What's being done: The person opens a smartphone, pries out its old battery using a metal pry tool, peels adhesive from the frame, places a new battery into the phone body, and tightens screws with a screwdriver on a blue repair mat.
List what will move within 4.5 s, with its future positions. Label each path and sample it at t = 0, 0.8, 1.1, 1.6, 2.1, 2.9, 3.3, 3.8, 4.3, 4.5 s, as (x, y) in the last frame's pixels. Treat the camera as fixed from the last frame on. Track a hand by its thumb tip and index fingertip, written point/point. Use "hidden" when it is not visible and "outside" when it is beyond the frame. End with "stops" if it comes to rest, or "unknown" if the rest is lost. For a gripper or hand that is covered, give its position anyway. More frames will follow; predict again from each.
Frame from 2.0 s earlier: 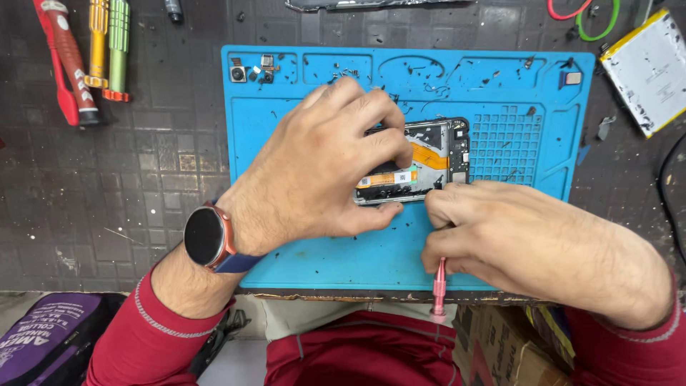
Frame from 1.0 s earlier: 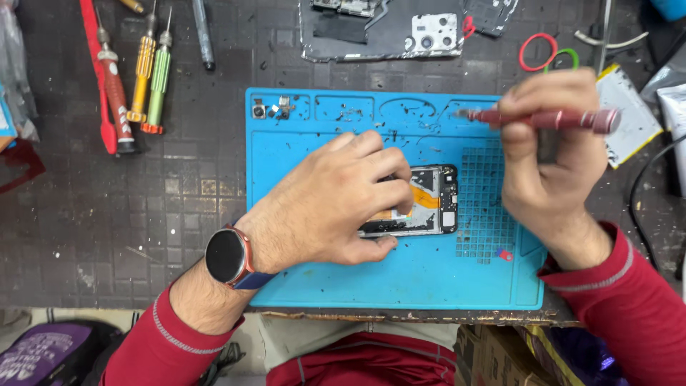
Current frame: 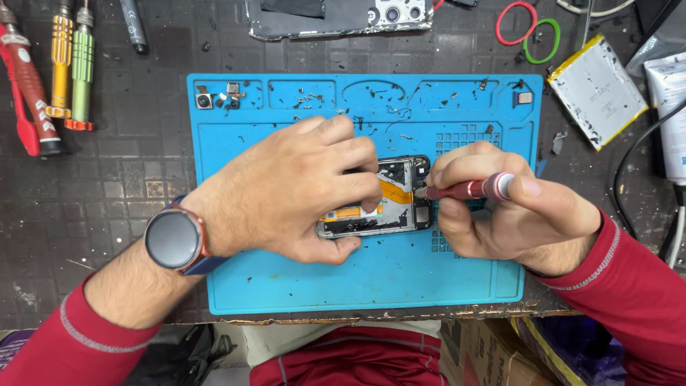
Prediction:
pinkish-red metal precision screwdriver: (466, 190) (453, 226) (451, 220) (466, 209) (458, 217) (460, 208) (460, 200) (461, 210) (474, 200) (470, 204)
left hand: (351, 245)/(356, 204) (346, 247)/(352, 200) (346, 247)/(377, 186) (343, 244)/(375, 189) (341, 245)/(374, 191) (341, 246)/(373, 192) (340, 246)/(374, 191) (342, 247)/(375, 191) (351, 243)/(368, 192) (359, 225)/(366, 184)
right hand: (443, 188)/(503, 171) (427, 233)/(482, 246) (461, 250)/(472, 224) (454, 222)/(502, 219) (447, 228)/(487, 213) (454, 218)/(500, 210) (460, 213)/(500, 207) (454, 214)/(515, 212) (482, 192)/(508, 176) (487, 190)/(526, 183)

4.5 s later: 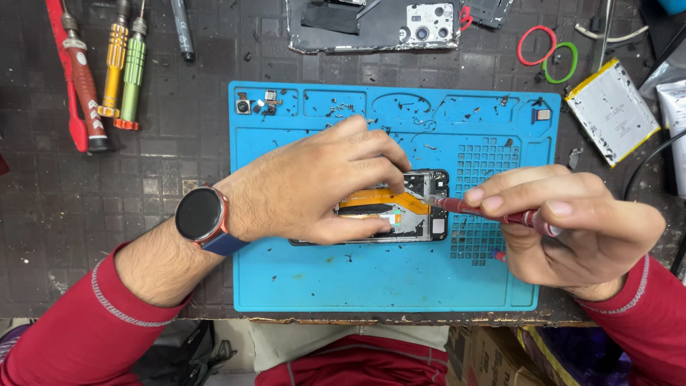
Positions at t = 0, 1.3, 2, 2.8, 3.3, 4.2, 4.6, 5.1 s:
pinkish-red metal precision screwdriver: (491, 212) (480, 206) (480, 197) (496, 228) (492, 232) (459, 258) (482, 236) (477, 239)
left hand: (381, 230)/(390, 190) (359, 121)/(358, 112) (367, 110)/(374, 102) (385, 186)/(391, 175) (378, 267)/(408, 197) (379, 270)/(399, 211) (382, 248)/(397, 171) (369, 257)/(393, 177)
right hand: (506, 200)/(548, 193) (500, 205)/(553, 203) (495, 187)/(538, 181) (497, 225)/(523, 217) (495, 234)/(518, 228) (479, 301)/(484, 295) (458, 255)/(509, 250) (467, 248)/(512, 253)

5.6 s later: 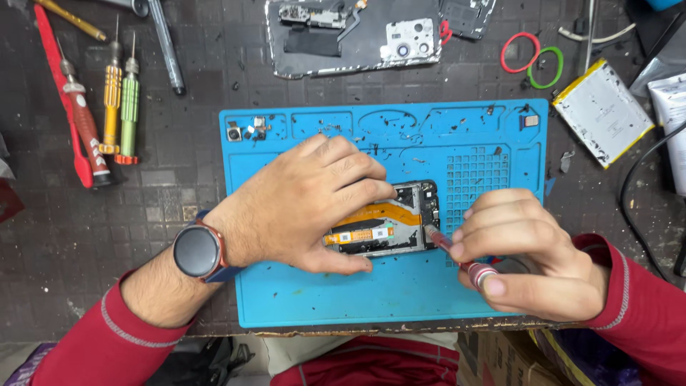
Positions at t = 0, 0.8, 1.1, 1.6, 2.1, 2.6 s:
pinkish-red metal precision screwdriver: (461, 258) (460, 260) (464, 258) (465, 256) (467, 252) (474, 247)
right hand: (461, 275)/(486, 281) (461, 278)/(483, 272) (458, 271)/(495, 278) (455, 268)/(484, 273) (459, 261)/(492, 270) (464, 254)/(494, 241)

